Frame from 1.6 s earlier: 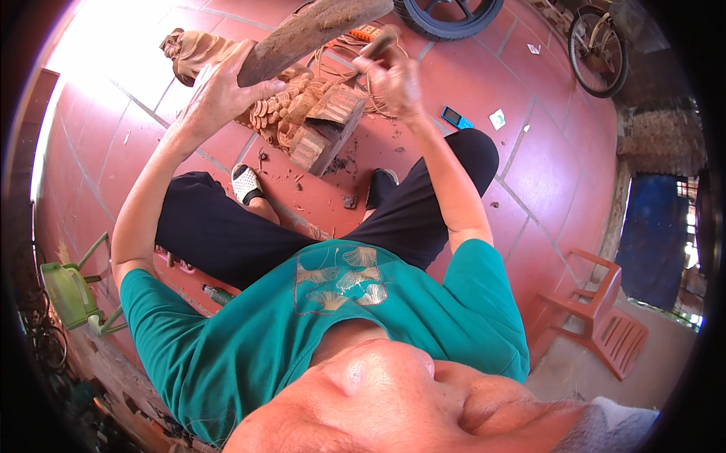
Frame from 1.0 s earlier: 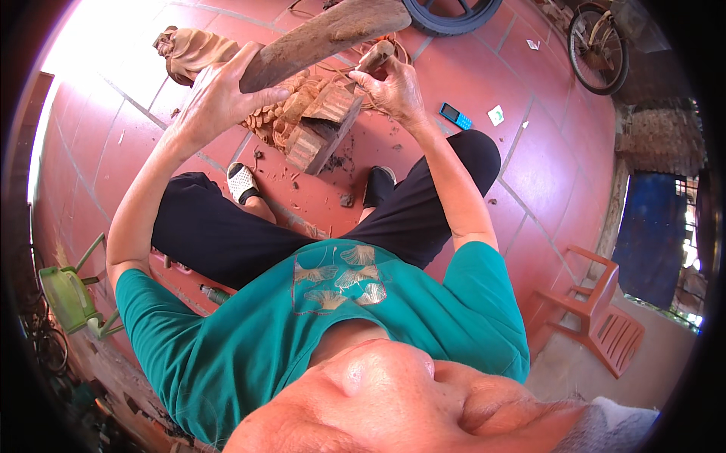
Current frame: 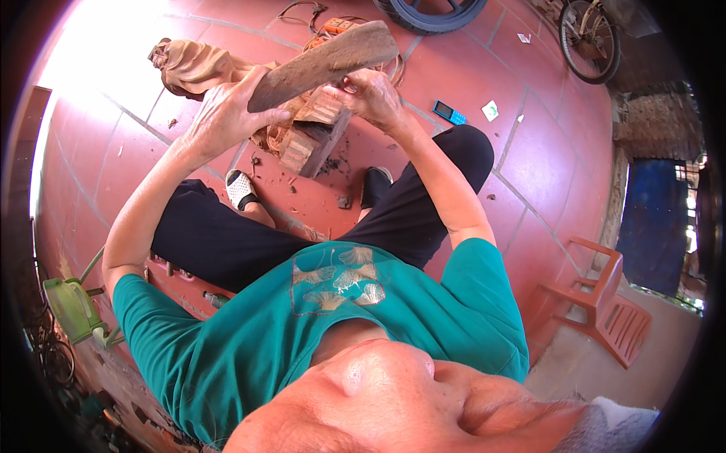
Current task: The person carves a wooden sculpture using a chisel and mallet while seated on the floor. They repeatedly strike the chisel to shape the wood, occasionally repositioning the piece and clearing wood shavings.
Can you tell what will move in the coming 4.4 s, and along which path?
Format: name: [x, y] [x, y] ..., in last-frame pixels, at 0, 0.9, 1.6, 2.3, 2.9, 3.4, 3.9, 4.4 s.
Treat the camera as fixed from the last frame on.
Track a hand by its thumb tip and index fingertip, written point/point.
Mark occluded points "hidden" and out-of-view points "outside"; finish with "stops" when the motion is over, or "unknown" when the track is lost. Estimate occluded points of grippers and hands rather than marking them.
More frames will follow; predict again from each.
long wooden mallet: [295, 76] [283, 51] [300, 70] [276, 40] [291, 32] [283, 37] [282, 36] [274, 49]
wood-handled chisel: [344, 83] [343, 72] [342, 78] [351, 53] [348, 48] [333, 52] [329, 53] [316, 62]
left hand: [287, 116]/[265, 76] [287, 94]/[259, 58] [290, 105]/[268, 70] [276, 80]/[264, 56] [299, 56]/[285, 51] [295, 59]/[280, 46] [294, 62]/[278, 43] [284, 74]/[260, 53]
right hand: [328, 93]/[339, 79] [334, 85]/[341, 71] [332, 87]/[338, 69] [339, 63]/[343, 54] [339, 52]/[343, 48] [323, 57]/[334, 53] [316, 62]/[325, 51] [308, 73]/[313, 55]

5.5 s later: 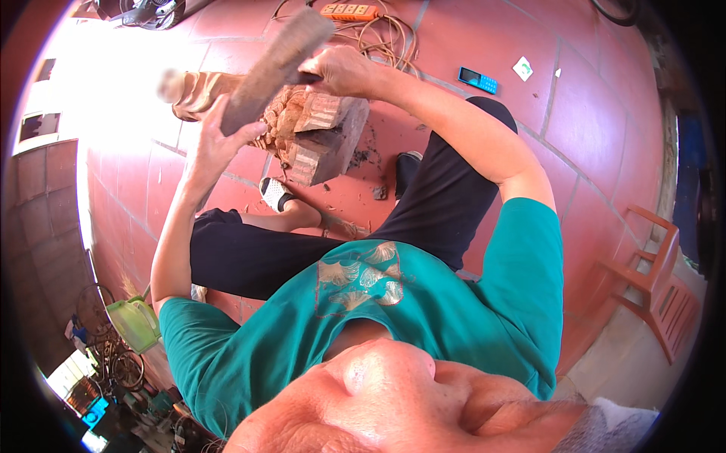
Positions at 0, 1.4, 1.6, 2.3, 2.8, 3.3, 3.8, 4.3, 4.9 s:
long wooden mallet: [256, 87] [265, 93] [236, 79] [232, 81] [221, 74] [226, 77] [249, 79] [247, 78] [215, 77]
wood-handled chisel: [306, 78] [322, 76] [319, 53] [309, 60] [311, 54] [308, 56] [312, 56] [304, 62] [300, 69]
left hand: [261, 122]/[236, 89] [266, 124]/[249, 94] [253, 107]/[241, 85] [255, 106]/[233, 83] [241, 103]/[224, 82] [245, 105]/[223, 80] [261, 109]/[245, 90] [260, 103]/[244, 84] [245, 99]/[229, 84]
right hand: [310, 87]/[306, 75] [318, 82]/[311, 64] [312, 69]/[317, 51] [301, 74]/[305, 56] [303, 66]/[311, 52] [300, 70]/[311, 54] [302, 68]/[310, 54] [297, 76]/[302, 58] [295, 84]/[295, 62]

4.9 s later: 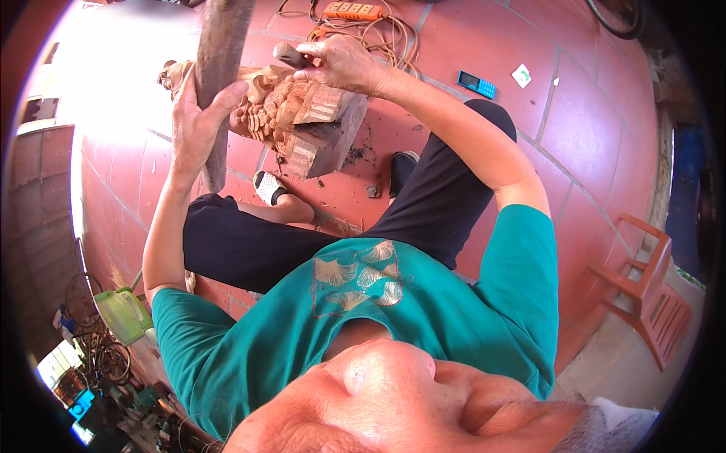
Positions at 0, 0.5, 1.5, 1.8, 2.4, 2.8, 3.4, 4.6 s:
long wooden mallet: [218, 65] [230, 69] [240, 70] [232, 67] [210, 64] [241, 94] [285, 151] [233, 118]
wood-handled chisel: [302, 62] [300, 61] [308, 56] [306, 56] [301, 56] [296, 58] [307, 57] [314, 52]
left hand: [246, 88]/[231, 73] [256, 95]/[236, 81] [260, 96]/[245, 74] [253, 90]/[238, 70] [235, 78]/[225, 74] [264, 108]/[251, 97] [297, 159]/[300, 142] [277, 170]/[260, 152]
right hand: [296, 77]/[296, 56] [299, 78]/[297, 58] [299, 68]/[303, 53] [299, 69]/[302, 51] [296, 70]/[297, 54] [295, 72]/[296, 56] [304, 73]/[309, 58] [308, 66]/[314, 55]

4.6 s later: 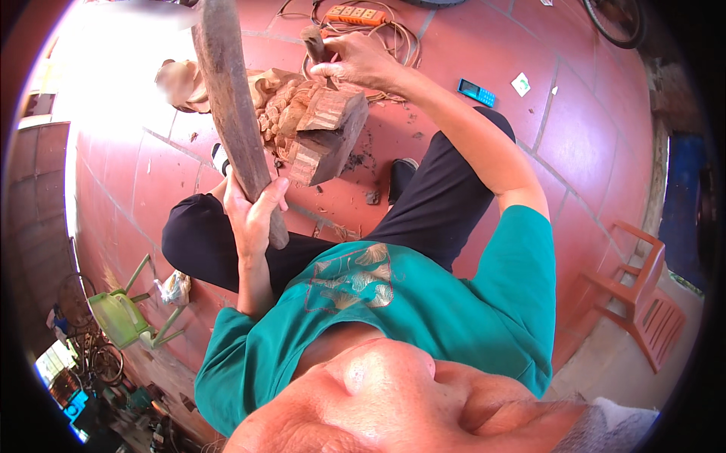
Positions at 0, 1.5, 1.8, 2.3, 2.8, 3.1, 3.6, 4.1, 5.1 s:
long wooden mallet: [238, 122] [228, 66] [240, 63] [244, 69] [247, 70] [263, 75] [234, 67] [238, 69] [243, 75]
wood-handled chisel: [321, 57] [322, 55] [319, 56] [321, 58] [319, 59] [323, 65] [321, 56] [318, 59] [312, 72]
left hand: [283, 178]/[265, 159] [243, 99]/[236, 87] [253, 90]/[237, 66] [255, 96]/[229, 69] [255, 97]/[232, 68] [262, 108]/[241, 77] [242, 97]/[214, 67] [252, 96]/[234, 70] [252, 113]/[229, 81]

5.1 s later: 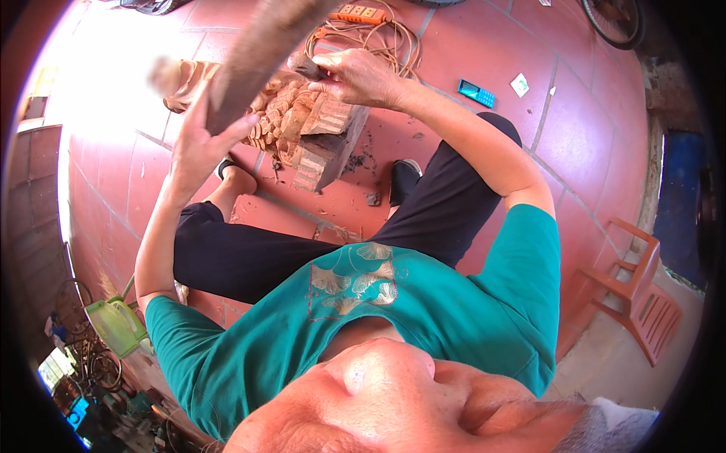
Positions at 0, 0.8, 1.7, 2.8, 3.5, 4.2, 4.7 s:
long wooden mallet: [245, 77] [236, 77] [246, 75] [242, 76] [241, 80] [229, 75] [226, 82]

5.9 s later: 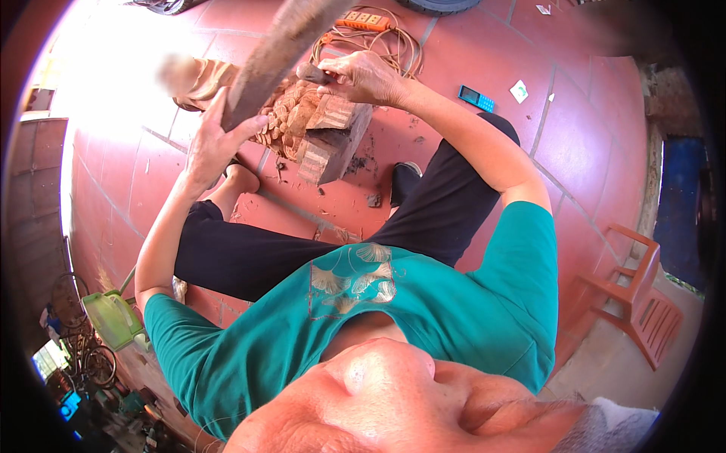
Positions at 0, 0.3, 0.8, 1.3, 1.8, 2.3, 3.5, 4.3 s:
long wooden mallet: [259, 78] [277, 88] [253, 78] [258, 74] [249, 71] [256, 81] [257, 82] [264, 79]
wood-handled chisel: [321, 77] [327, 77] [345, 50] [345, 55] [327, 85] [321, 90] [328, 82] [335, 71]
left hand: [264, 117]/[239, 88] [272, 125]/[249, 97] [258, 113]/[244, 87] [261, 109]/[247, 85] [258, 115]/[230, 81] [264, 134]/[236, 94] [270, 124]/[243, 91] [265, 122]/[236, 87]
right hand: [324, 89]/[321, 73] [326, 87]/[325, 72] [337, 58]/[345, 52] [338, 67]/[342, 54] [329, 94]/[329, 80] [327, 101]/[321, 85] [331, 92]/[325, 77] [330, 85]/[336, 70]

